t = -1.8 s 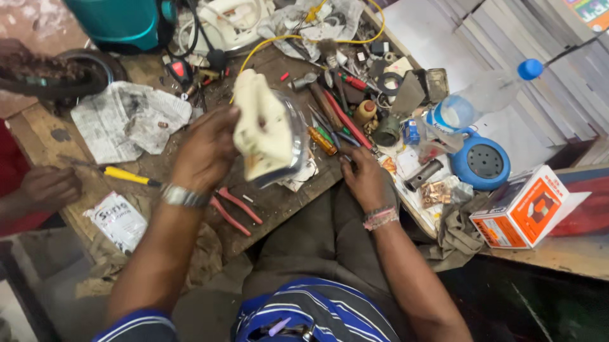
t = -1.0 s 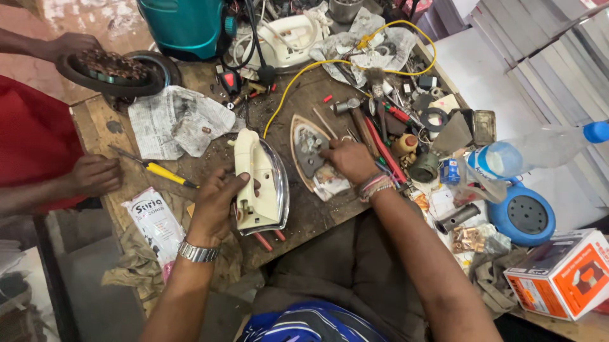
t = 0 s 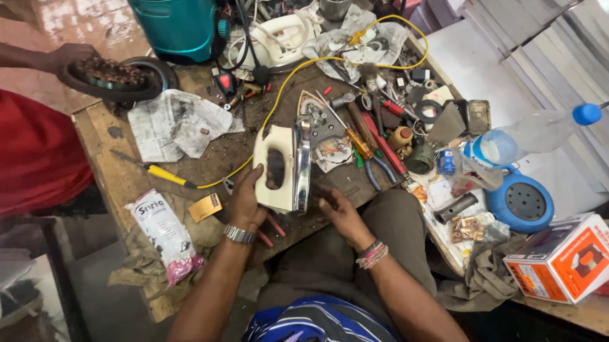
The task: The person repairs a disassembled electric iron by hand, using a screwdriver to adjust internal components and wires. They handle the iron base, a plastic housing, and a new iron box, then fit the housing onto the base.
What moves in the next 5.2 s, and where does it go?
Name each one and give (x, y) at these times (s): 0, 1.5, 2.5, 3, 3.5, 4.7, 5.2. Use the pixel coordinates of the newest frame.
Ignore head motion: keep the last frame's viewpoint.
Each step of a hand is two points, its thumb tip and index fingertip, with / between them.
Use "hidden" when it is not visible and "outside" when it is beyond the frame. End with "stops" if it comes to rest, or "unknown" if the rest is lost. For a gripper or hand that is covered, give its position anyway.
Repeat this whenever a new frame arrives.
amber-handled screwdriver: (354, 138) (354, 138) (361, 141) (419, 148) (355, 156) (331, 141) (324, 136)
left hand: (260, 167)/(264, 166) (284, 169)/(278, 148) (291, 167)/(284, 145) (295, 166)/(290, 143) stops
right hand: (321, 201)/(319, 184) (392, 170)/(396, 163) (367, 157)/(383, 149) (443, 142)/(464, 137) (349, 153)/(373, 130) (354, 105)/(336, 106) (321, 106)/(322, 122)

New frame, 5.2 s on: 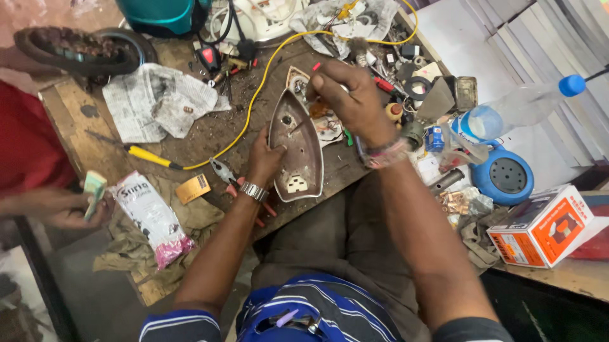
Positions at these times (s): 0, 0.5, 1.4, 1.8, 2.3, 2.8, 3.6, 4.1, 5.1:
right hand: (314, 78)/(314, 96) (338, 107)/(309, 102) (343, 71)/(331, 86) (324, 89)/(342, 88) (322, 94)/(340, 86) (323, 97)/(325, 91) (312, 89)/(321, 74) (310, 102)/(305, 76) (310, 105)/(318, 74)

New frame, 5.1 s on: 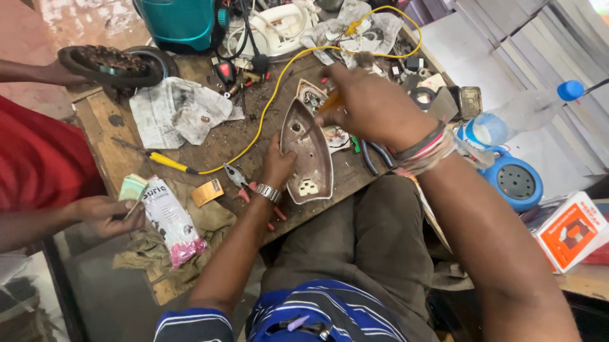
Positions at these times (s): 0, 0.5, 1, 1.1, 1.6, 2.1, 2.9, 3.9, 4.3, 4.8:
chrome iron cover shell: (306, 153) (306, 151) (305, 152) (304, 152) (289, 134) stops
amber-handled screwdriver: (326, 110) (327, 113) (336, 125) (346, 130) (364, 158) (357, 153) (345, 157) (338, 135) (329, 142) (337, 136)
left hand: (293, 152)/(284, 131) (293, 152)/(284, 130) (292, 152)/(283, 129) (290, 153)/(280, 130) (276, 139)/(267, 118) (277, 138)/(266, 116) (279, 138)/(268, 118) stops
right hand: (318, 111)/(326, 83) (332, 98)/(343, 81) (345, 134)/(342, 104) (347, 135)/(355, 98) (367, 161)/(384, 134) (357, 156)/(370, 133) (349, 169)/(349, 147) (364, 106)/(354, 118) (339, 122)/(335, 135) (348, 142)/(340, 113)

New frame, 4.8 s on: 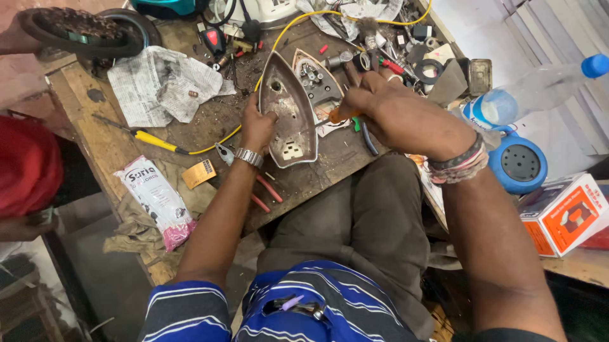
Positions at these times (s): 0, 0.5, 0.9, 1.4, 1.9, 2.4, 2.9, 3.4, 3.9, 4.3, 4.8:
amber-handled screwdriver: (336, 116) (344, 105) (346, 108) (343, 112) (334, 117) (348, 116) (340, 122) (321, 128) (320, 128) (320, 125) (292, 133)
right hand: (348, 122)/(340, 91) (345, 109)/(350, 81) (347, 114)/(354, 87) (349, 98)/(360, 76) (347, 118)/(338, 97) (353, 126)/(356, 91) (351, 134)/(353, 104) (328, 138)/(330, 108) (329, 139)/(328, 107) (328, 136)/(329, 103) (305, 129)/(293, 114)

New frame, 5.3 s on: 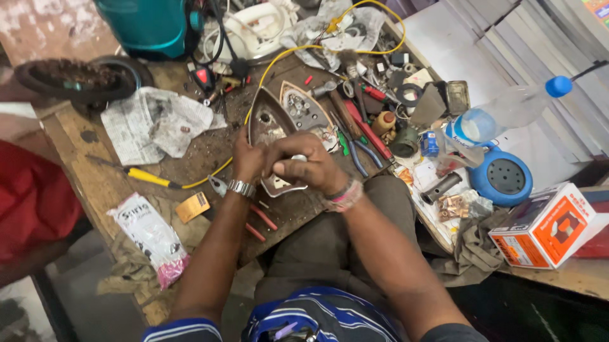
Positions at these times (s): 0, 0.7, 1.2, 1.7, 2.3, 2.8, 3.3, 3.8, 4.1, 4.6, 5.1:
amber-handled screwdriver: (286, 161) (293, 156) (292, 150) (294, 148) (292, 153) (292, 151) (289, 154) (302, 148) (324, 158) (357, 173) (375, 124)
right hand: (277, 167)/(271, 171) (293, 143)/(297, 146) (306, 163)/(302, 140) (294, 159)/(294, 124) (293, 152)/(306, 138) (297, 151)/(297, 141) (301, 163)/(286, 144) (300, 158)/(295, 122) (301, 170)/(285, 153) (377, 193)/(367, 180) (379, 139)/(378, 123)

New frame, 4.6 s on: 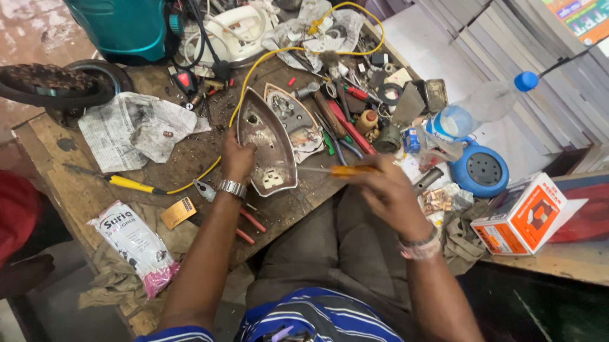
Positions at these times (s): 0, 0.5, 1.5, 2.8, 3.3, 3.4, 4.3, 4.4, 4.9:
chrome iron cover shell: (266, 143) (266, 142) (267, 140) (274, 150) (241, 146) (244, 148) (222, 160) (224, 160) (249, 152)
cream plastic iron handle housing: hidden hidden hidden (240, 117) (248, 134) (249, 138) (263, 164) stops
amber-handled screwdriver: (343, 171) (359, 124) (350, 134) stops
left hand: (252, 145)/(243, 125) (253, 145)/(242, 123) (254, 145)/(240, 123) (260, 154)/(231, 133) (226, 148)/(209, 136) (226, 149)/(212, 138) (203, 152)/(217, 145) (204, 152)/(219, 144) (226, 143)/(243, 135)
right hand: (363, 190)/(353, 178) (363, 138)/(362, 122) (292, 168)/(291, 162) (310, 151)/(291, 154) (303, 180)/(301, 177) (303, 180)/(300, 175) (307, 178)/(304, 169) (308, 177)/(305, 168) (295, 176)/(292, 165)

